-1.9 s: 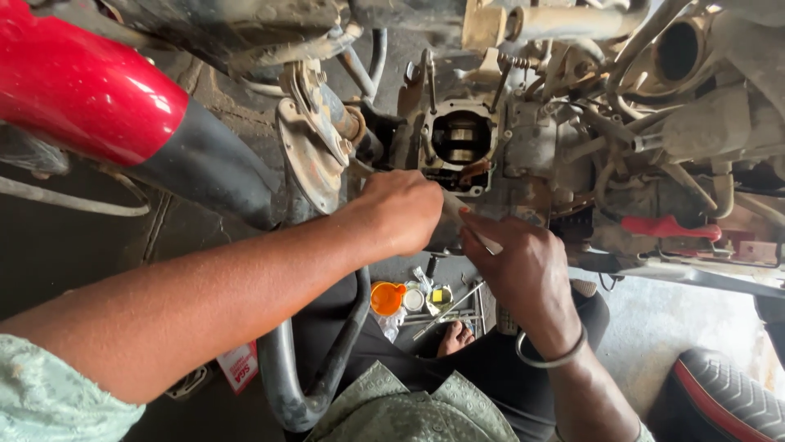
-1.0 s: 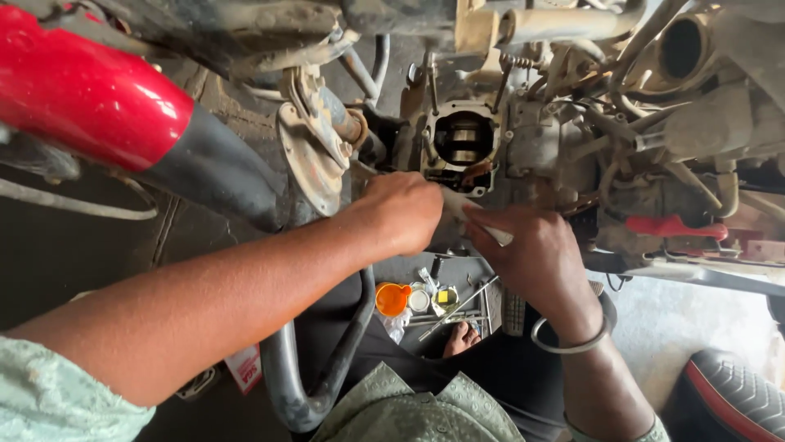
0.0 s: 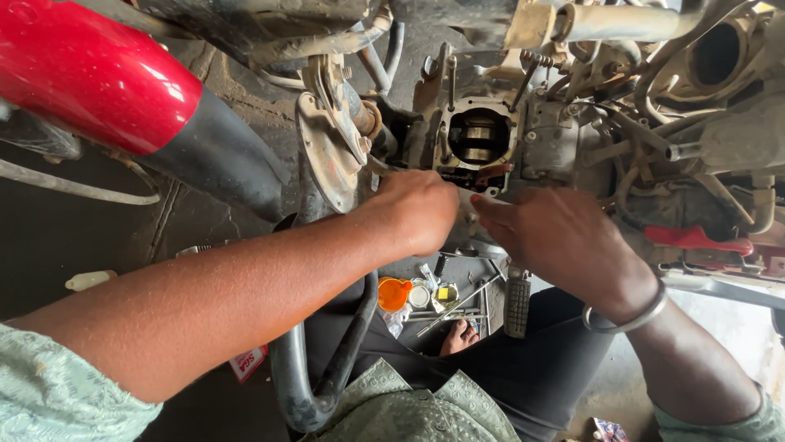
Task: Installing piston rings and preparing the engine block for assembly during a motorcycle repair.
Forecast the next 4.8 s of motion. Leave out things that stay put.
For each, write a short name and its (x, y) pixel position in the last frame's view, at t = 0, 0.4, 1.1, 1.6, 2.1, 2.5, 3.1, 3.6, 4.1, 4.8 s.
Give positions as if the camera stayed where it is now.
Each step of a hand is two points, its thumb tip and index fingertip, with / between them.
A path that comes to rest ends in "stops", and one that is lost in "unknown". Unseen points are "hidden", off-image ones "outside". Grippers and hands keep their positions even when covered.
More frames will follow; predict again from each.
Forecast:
flat metal scraper blade: (483, 211) (476, 209) (483, 204) (481, 205) (481, 203) (479, 205) (478, 208) (478, 209) (466, 212) (465, 233)
left hand: (425, 226)/(429, 220) (420, 231)/(426, 222) (419, 228)/(427, 215) (416, 229)/(424, 217) (413, 234)/(424, 215) (414, 232)/(422, 217) (415, 231)/(425, 216) (414, 231)/(423, 218) (420, 226)/(427, 213) (404, 238)/(413, 223)
right hand: (485, 228)/(473, 203) (483, 225)/(472, 204) (491, 221)/(477, 200) (492, 225)/(473, 202) (489, 222)/(475, 202) (491, 223)/(472, 202) (487, 226)/(475, 206) (485, 226)/(475, 206) (470, 226)/(466, 207) (474, 250)/(459, 220)

